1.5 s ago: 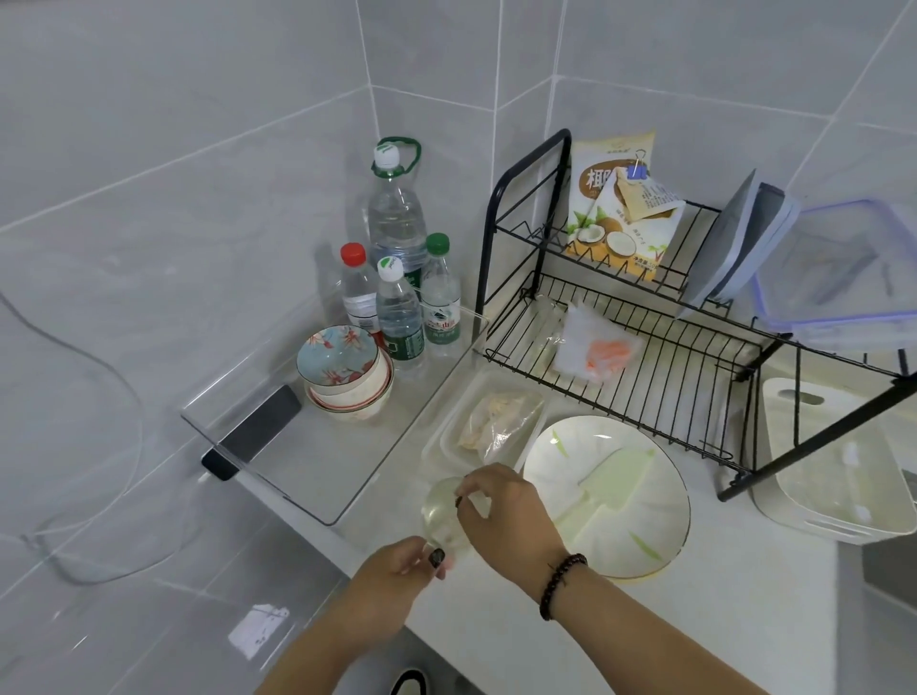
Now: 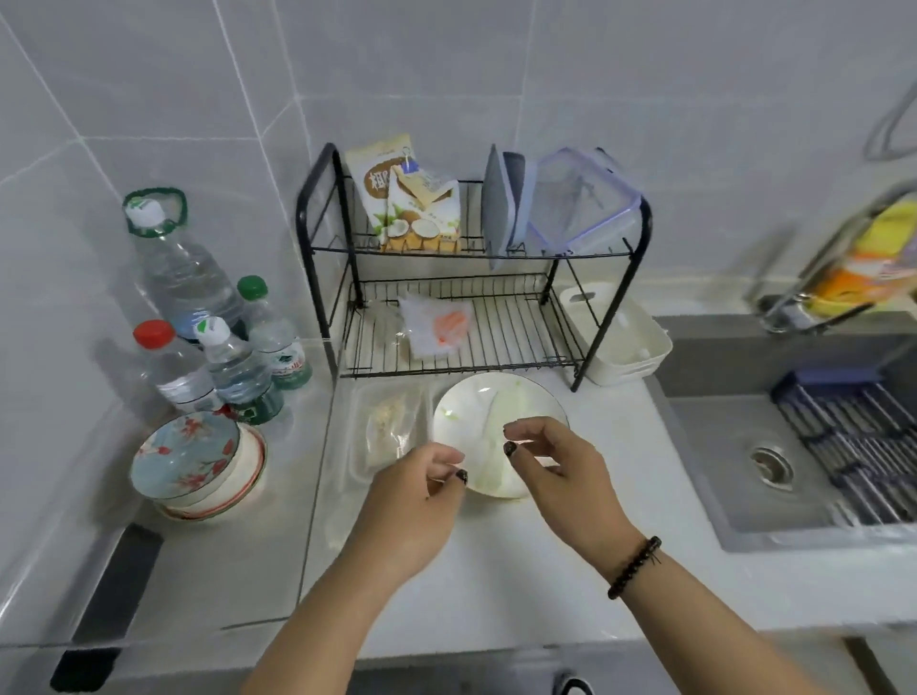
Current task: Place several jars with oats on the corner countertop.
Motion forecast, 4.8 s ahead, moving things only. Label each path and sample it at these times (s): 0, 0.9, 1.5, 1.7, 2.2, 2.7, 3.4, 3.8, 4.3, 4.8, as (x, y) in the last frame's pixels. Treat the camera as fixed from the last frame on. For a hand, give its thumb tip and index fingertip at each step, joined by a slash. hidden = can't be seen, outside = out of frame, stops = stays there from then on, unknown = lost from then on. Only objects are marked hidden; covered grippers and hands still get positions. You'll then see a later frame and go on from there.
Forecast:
left hand: (458, 472)/(469, 455) outside unknown
right hand: (514, 448)/(506, 435) outside unknown

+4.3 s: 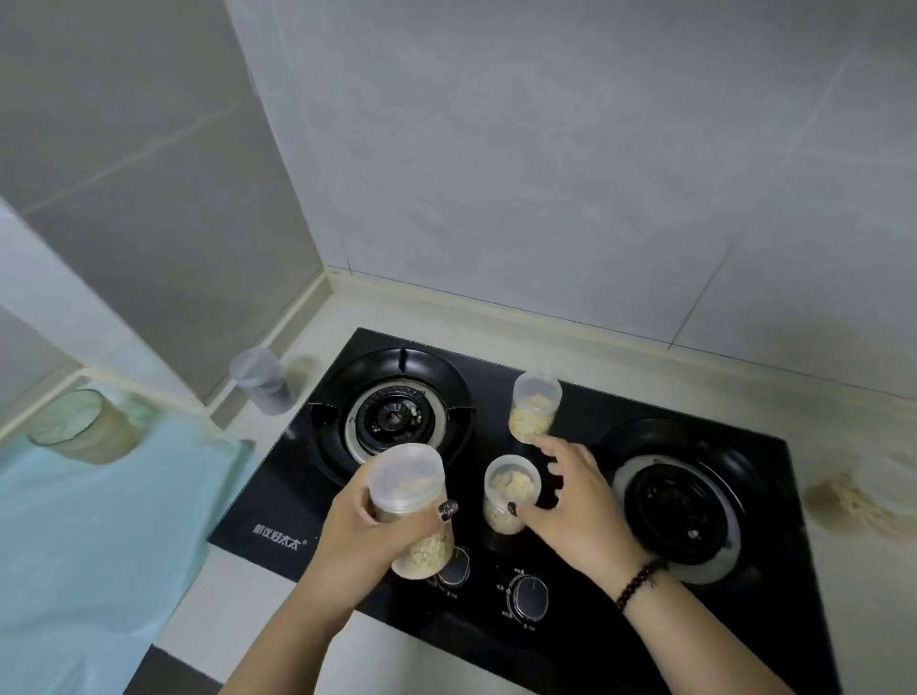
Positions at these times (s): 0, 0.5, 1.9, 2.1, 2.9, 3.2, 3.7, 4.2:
clear lidded jar of oats: (413, 512) (402, 505) (347, 522) (352, 517) (335, 548) (203, 687) outside hidden
clear lidded jar of oats: (510, 494) (515, 483) (418, 476) (419, 468) (404, 482) (279, 585) outside hidden
clear lidded jar of oats: (533, 407) (533, 407) (532, 405) (535, 407) (505, 437) (402, 483) outside outside
left hand: (448, 529)/(426, 460) (424, 485)/(417, 460) (287, 470)/(396, 449) (295, 475)/(392, 446) (268, 521)/(376, 461) outside/(233, 578) unknown
right hand: (514, 503)/(526, 435) (501, 501)/(508, 459) (499, 399)/(533, 354) (512, 418)/(542, 362) (495, 401)/(474, 437) (351, 471)/(352, 505) outside unknown

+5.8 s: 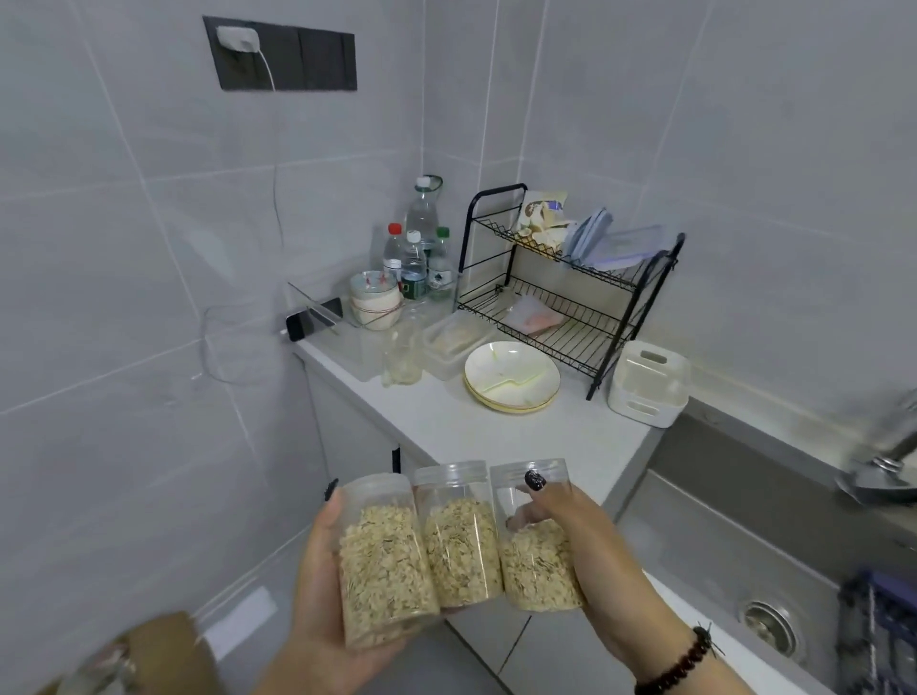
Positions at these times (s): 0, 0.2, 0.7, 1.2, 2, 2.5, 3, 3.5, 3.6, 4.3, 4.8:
clear lidded jar of oats: (385, 562) (365, 446) (338, 295) (339, 241) (347, 243) (355, 250) (348, 272) (353, 273) (361, 278) (400, 317) (395, 313)
clear lidded jar of oats: (458, 535) (419, 413) (372, 265) (362, 218) (369, 219) (375, 230) (392, 254) (397, 281) (397, 280) (400, 265) (400, 265)
clear lidded jar of oats: (539, 536) (497, 402) (420, 254) (403, 223) (418, 279) (393, 222) stops
right hand: (532, 485)/(513, 516) (495, 392)/(484, 417) (426, 263)/(434, 280) (413, 239)/(435, 234) (431, 298)/(440, 282) (381, 238)/(395, 241) (397, 274)/(413, 269) (403, 304)/(416, 291) (403, 302)/(415, 289) (417, 300)/(416, 287) (426, 303)/(415, 292)

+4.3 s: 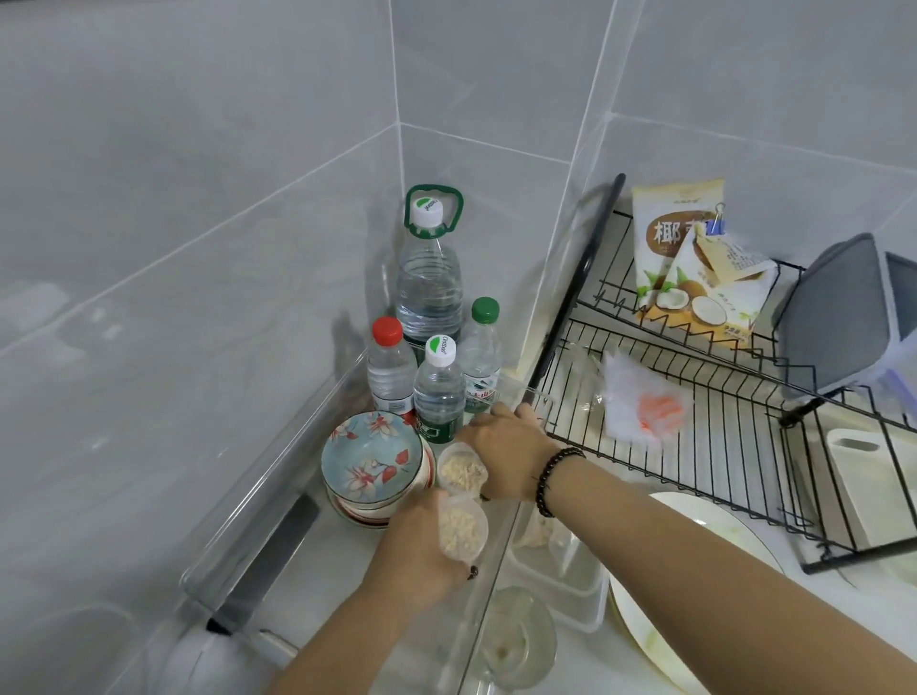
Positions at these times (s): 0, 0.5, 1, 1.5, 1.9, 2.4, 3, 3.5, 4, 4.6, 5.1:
clear lidded jar of oats: (460, 532) (458, 546) (457, 553) (452, 629) hidden hidden hidden hidden hidden hidden hidden
left hand: (474, 563)/(453, 503) (478, 586)/(449, 518) (460, 553)/(443, 496) (574, 576)/(592, 534) outside unknown
right hand: (483, 481)/(464, 440) (503, 484)/(462, 447) (490, 454)/(474, 410) (660, 599)/(690, 532) outside unknown

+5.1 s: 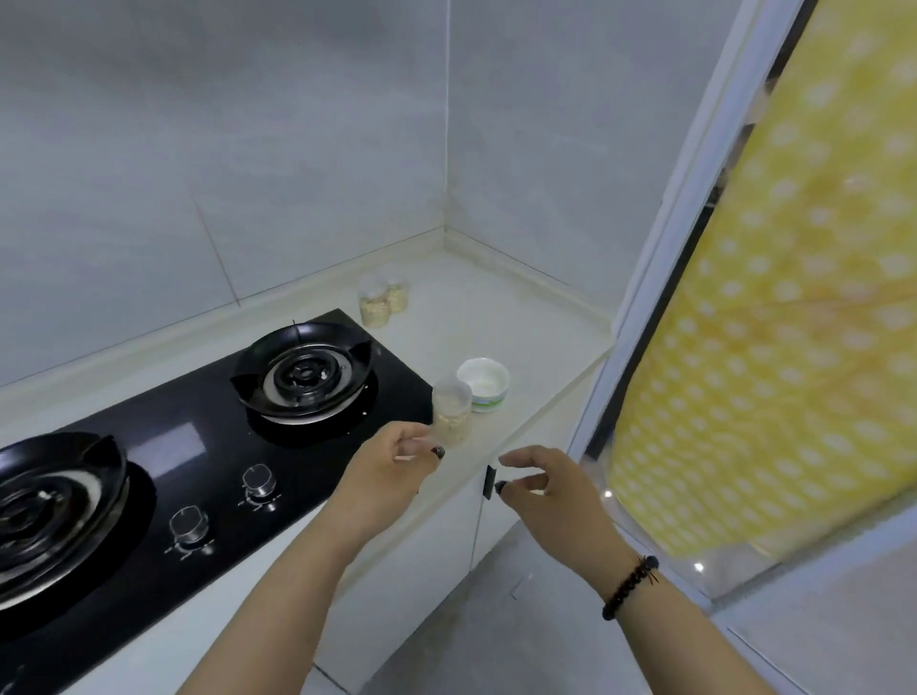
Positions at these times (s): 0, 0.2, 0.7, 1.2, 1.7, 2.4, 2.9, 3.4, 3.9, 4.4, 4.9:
clear lidded jar of oats: (451, 411) (451, 411) (440, 422) (431, 416) (387, 343) (373, 359) (389, 342) (386, 361) (386, 353) (381, 365) (389, 387)
clear lidded jar of oats: (374, 302) (374, 302) (374, 302) (374, 302) (374, 304) (370, 309) (409, 318) (401, 322) (404, 318) (394, 329) (403, 350)
clear lidded jar of oats: (396, 291) (396, 291) (396, 291) (396, 291) (396, 291) (396, 291) (396, 291) (396, 291) (386, 290) (405, 268) (429, 270)
left hand: (435, 452)/(435, 428) (457, 399)/(441, 376) (486, 396)/(443, 367) (465, 372)/(439, 357) (426, 275)/(396, 294) (379, 284)/(386, 295) (403, 247)/(405, 259) (405, 265)/(403, 280) (403, 255)/(404, 266) (393, 272)/(392, 283) (396, 309)/(403, 295)
right hand: (501, 478)/(500, 458) (521, 429)/(519, 412) (532, 362)/(525, 350) (465, 318)/(457, 311) (394, 267)/(378, 255) (383, 265)/(360, 255) (409, 249)/(385, 244) (391, 241)/(383, 244) (398, 290)/(376, 266) (407, 252)/(401, 233) (435, 240)/(410, 245)

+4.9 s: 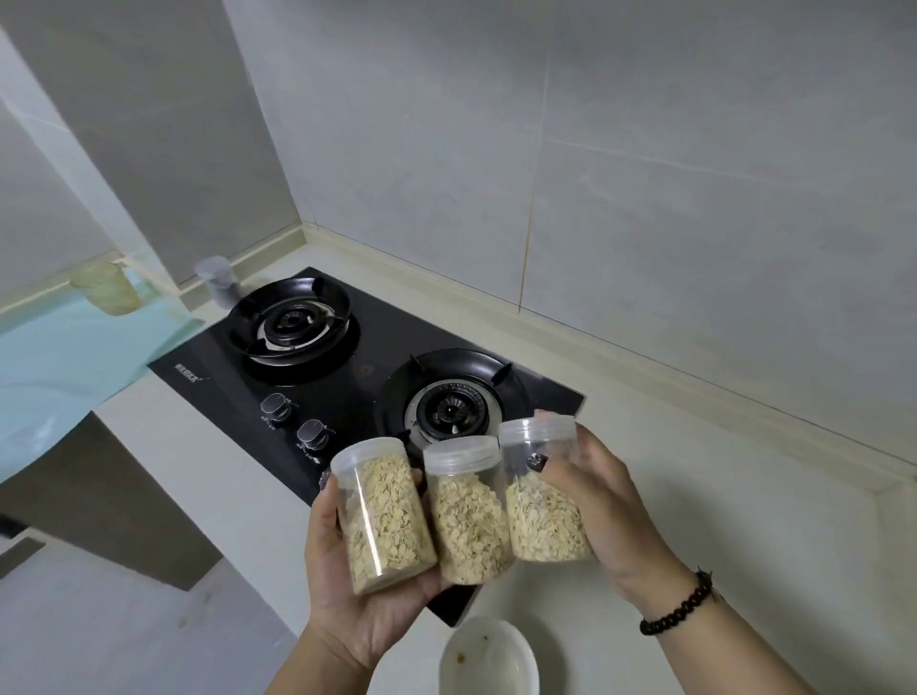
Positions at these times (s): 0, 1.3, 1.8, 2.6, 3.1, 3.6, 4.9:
clear lidded jar of oats: (383, 516) outside outside outside outside hidden hidden
clear lidded jar of oats: (468, 510) outside outside outside outside hidden hidden
clear lidded jar of oats: (546, 489) outside outside outside outside hidden hidden
left hand: (342, 470)/(434, 468) outside outside outside unknown
right hand: (541, 470)/(522, 431) outside outside outside outside unknown

